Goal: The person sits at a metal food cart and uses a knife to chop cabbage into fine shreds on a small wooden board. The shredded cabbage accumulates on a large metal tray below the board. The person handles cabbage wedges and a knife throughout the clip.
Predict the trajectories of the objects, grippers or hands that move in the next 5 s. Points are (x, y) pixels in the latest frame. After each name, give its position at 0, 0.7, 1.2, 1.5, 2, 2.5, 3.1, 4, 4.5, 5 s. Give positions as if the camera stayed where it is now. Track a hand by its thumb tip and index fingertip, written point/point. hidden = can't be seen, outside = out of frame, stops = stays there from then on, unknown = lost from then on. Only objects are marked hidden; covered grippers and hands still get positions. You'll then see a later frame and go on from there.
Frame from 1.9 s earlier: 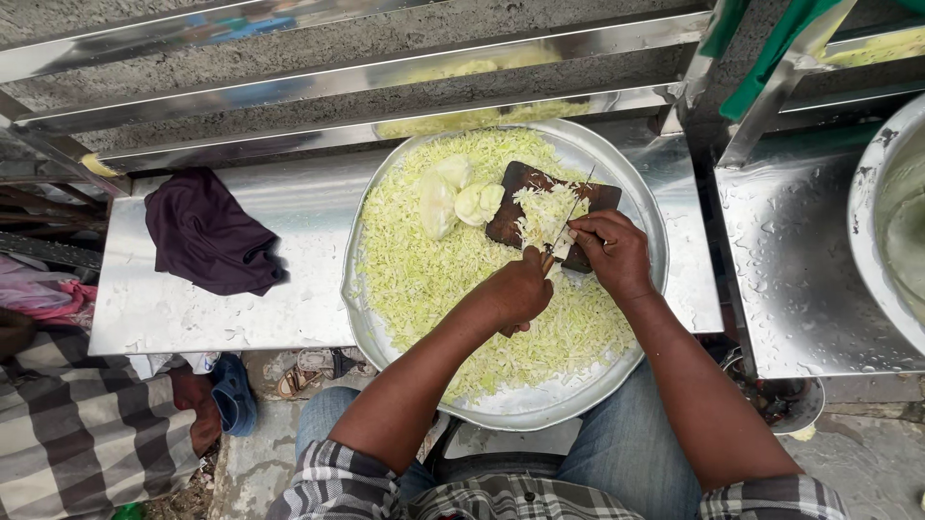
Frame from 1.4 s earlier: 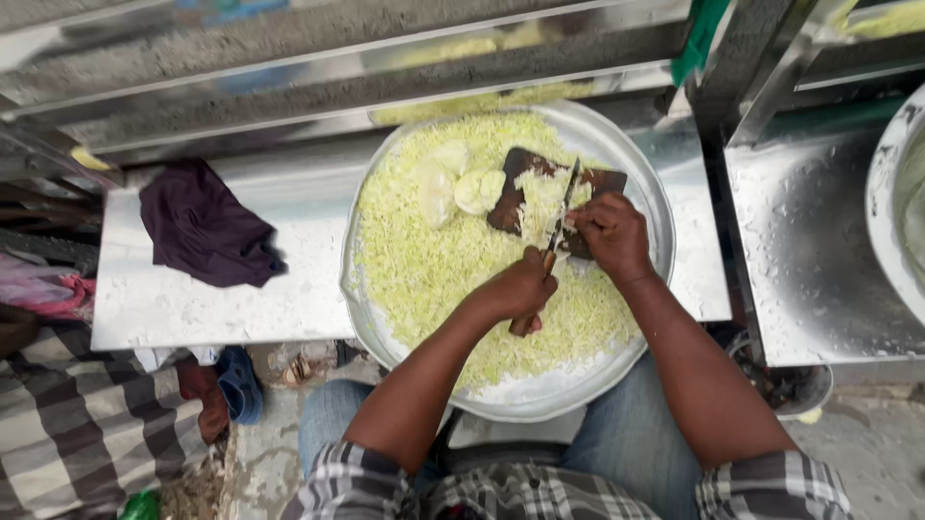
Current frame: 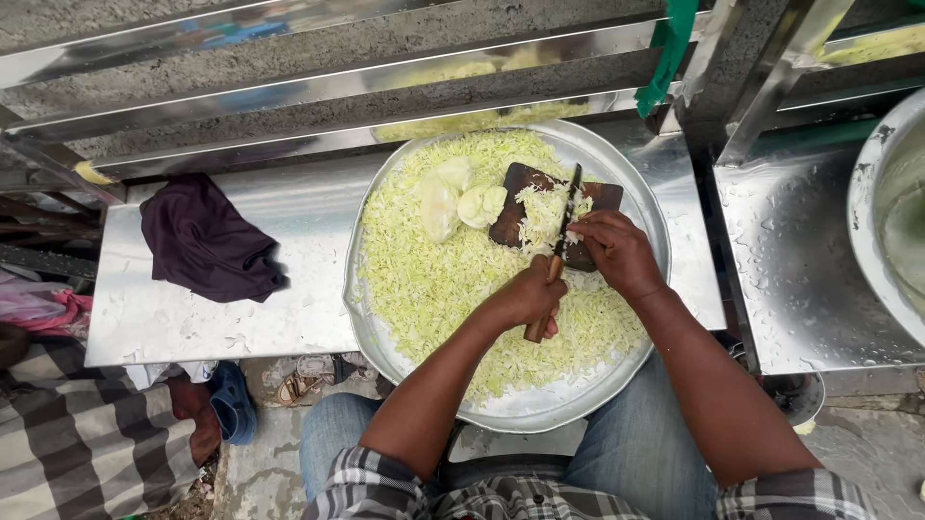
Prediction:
wooden-handled knife: (559, 246) (566, 247) (569, 253) (572, 252) (479, 283) (525, 268) (540, 230) (559, 252) (560, 249) (557, 243)
cabbage piece with loose leaves: (577, 220) (585, 221) (584, 219) (584, 220) (545, 227) (557, 226) (562, 227) (567, 218) (572, 228) (580, 223)
left hand: (566, 279)/(554, 272) (564, 286)/(550, 281) (571, 295)/(558, 290) (576, 290)/(562, 285) (495, 322)/(482, 321) (537, 308)/(522, 306) (537, 267)/(516, 250) (559, 291)/(546, 280) (571, 288)/(563, 284) (562, 278)/(547, 273)
right hand: (579, 235)/(571, 224) (583, 238)/(579, 232) (586, 238)/(579, 232) (585, 236)/(579, 227) (529, 262)/(519, 200) (560, 238)/(560, 214) (567, 225)/(565, 214) (569, 223)/(565, 215) (573, 222)/(569, 215) (581, 250)/(573, 224)

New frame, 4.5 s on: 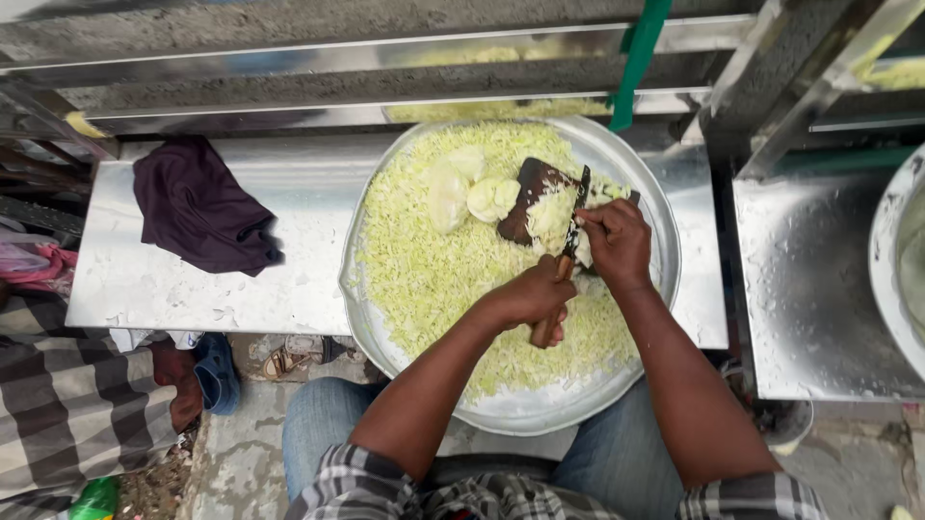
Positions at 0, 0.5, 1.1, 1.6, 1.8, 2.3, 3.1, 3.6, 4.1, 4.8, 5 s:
wooden-handled knife: (568, 248) (565, 241) (569, 243) (574, 251) (573, 249) (471, 279) (551, 226) (564, 235) (571, 257) (578, 257) (557, 242)
cabbage piece with loose leaves: (582, 228) (591, 224) (588, 217) (593, 217) (595, 213) (562, 222) (578, 223) (578, 227) (584, 228) (592, 216) (592, 220)
left hand: (576, 289)/(568, 284) (568, 279)/(552, 271) (554, 278)/(546, 269) (572, 286)/(558, 278) (572, 287)/(558, 276) (481, 320)/(471, 318) (547, 267)/(526, 256) (554, 285)/(541, 275) (572, 291)/(555, 284) (583, 298)/(574, 287) (558, 281)/(543, 270)
right hand: (584, 222)/(581, 214) (590, 251)/(584, 224) (592, 229)/(582, 221) (596, 232)/(588, 225) (590, 225)/(588, 214) (549, 253)/(541, 225) (580, 234)/(579, 211) (583, 228)/(580, 216) (585, 223)/(581, 219) (584, 220)/(582, 215) (598, 233)/(588, 214)

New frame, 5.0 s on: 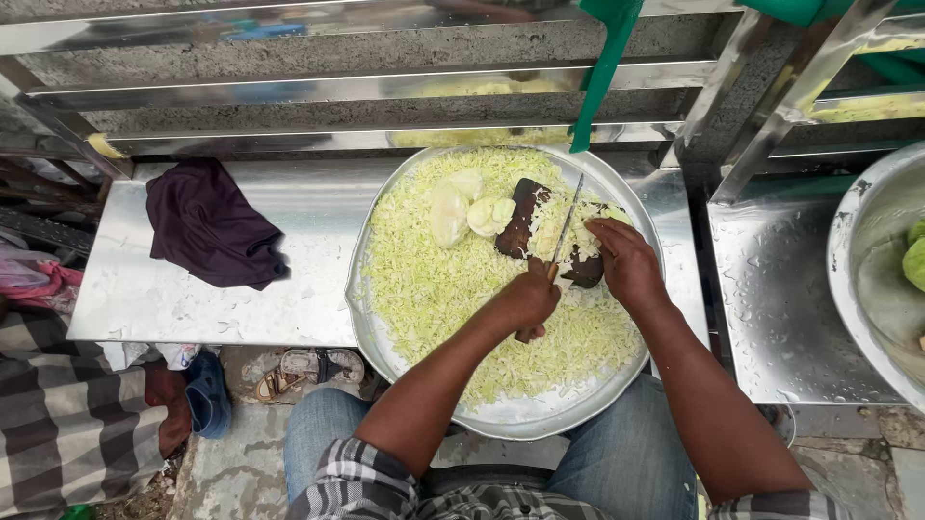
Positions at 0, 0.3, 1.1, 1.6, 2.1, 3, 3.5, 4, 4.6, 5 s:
wooden-handled knife: (556, 251) (572, 263) (495, 304) (451, 335) (457, 343) (490, 308) (553, 233) (554, 240) (571, 256) (576, 261)
cabbage piece with loose leaves: (590, 231) (594, 228) (570, 233) (570, 233) (570, 233) (561, 233) (576, 232) (579, 239) (583, 240) (586, 233)
left hand: (557, 288)/(543, 279) (556, 294)/(548, 285) (500, 338)/(489, 335) (458, 378)/(448, 373) (462, 386)/(453, 378) (495, 352)/(478, 350) (548, 272)/(528, 255) (553, 274)/(535, 266) (571, 290)/(555, 284) (580, 305)/(563, 300)
right hand: (595, 243)/(585, 225) (595, 248)/(591, 238) (574, 309)/(584, 292) (524, 293)/(555, 268) (516, 295)/(522, 275) (570, 244)/(569, 202) (587, 231)/(586, 219) (590, 239)/(587, 230) (590, 237)/(591, 238) (586, 236)/(588, 240)

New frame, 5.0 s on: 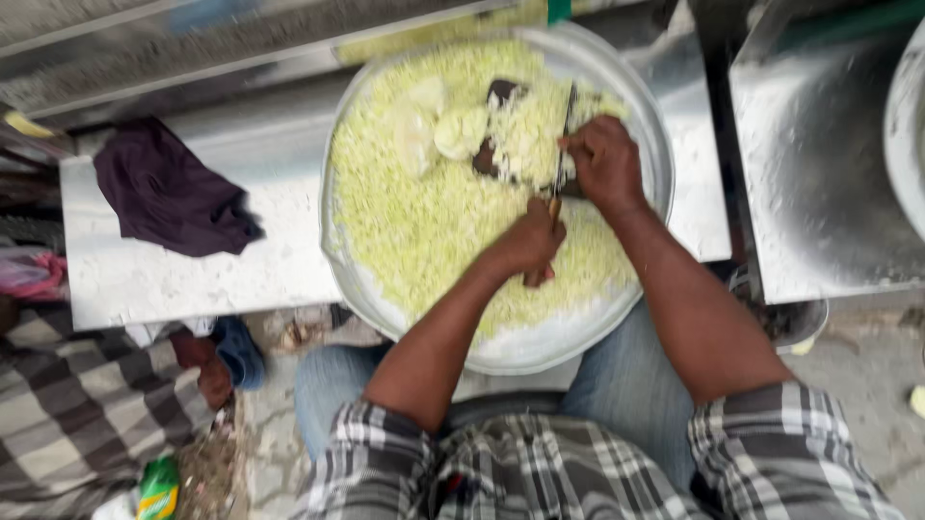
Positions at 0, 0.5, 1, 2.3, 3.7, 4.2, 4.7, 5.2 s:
wooden-handled knife: (558, 179) (529, 181) (557, 166) (537, 208) (478, 173) (512, 193) (524, 182) (528, 168)
cabbage piece with loose leaves: (567, 144) (594, 116) (575, 149) hidden hidden hidden hidden hidden
round layered cabbage wedge: (460, 133) (460, 133) (460, 133) (460, 133) (571, 141) (564, 148) (547, 145) (553, 144)
left hand: (566, 229)/(548, 225) (542, 223)/(526, 223) (548, 214)/(531, 200) (540, 224)/(527, 224) (493, 210)/(476, 209) (521, 228)/(506, 230) (533, 217)/(521, 214) (533, 209)/(519, 204)
right hand: (567, 149)/(568, 153) (616, 122)/(610, 100) (587, 155)/(587, 145) (489, 146)/(485, 104) (574, 168)/(562, 118) (573, 167)/(554, 126) (544, 163)/(538, 137) (545, 146)/(540, 137)

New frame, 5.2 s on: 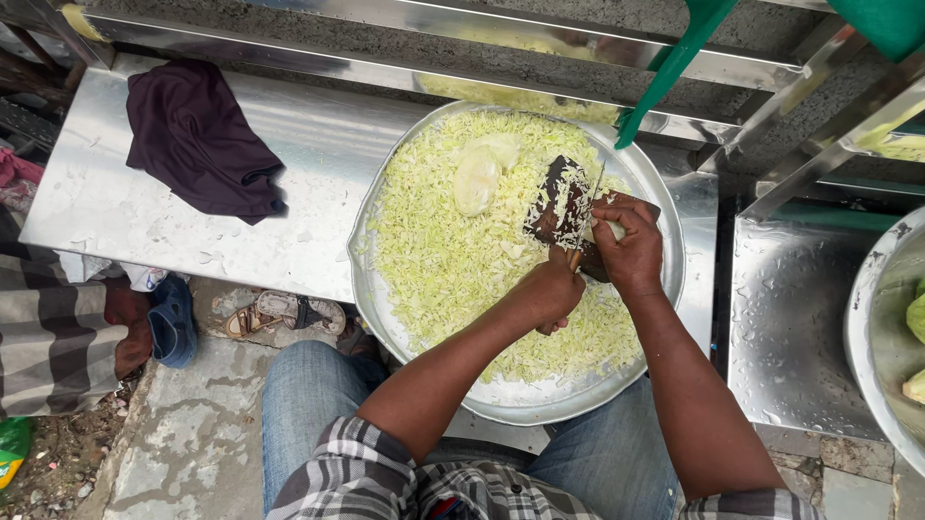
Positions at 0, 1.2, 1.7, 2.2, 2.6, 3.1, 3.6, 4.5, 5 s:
wooden-handled knife: (582, 238) (587, 243) (587, 255) (588, 247) (596, 265) (595, 256) (593, 246) (583, 254) (584, 250)
left hand: (579, 275)/(561, 267) (576, 280)/(563, 267) (575, 288)/(564, 272) (582, 293)/(571, 279) (588, 290)/(578, 275) (590, 294)/(578, 282) (594, 290)/(588, 281) (574, 287)/(561, 276) (580, 283)/(562, 273)
right hand: (597, 224)/(595, 215) (601, 224)/(601, 218) (602, 225)/(602, 220) (603, 229)/(601, 224) (604, 225)/(604, 221) (606, 228)/(607, 226) (608, 229)/(609, 225) (604, 253)/(604, 222) (605, 244)/(609, 231)

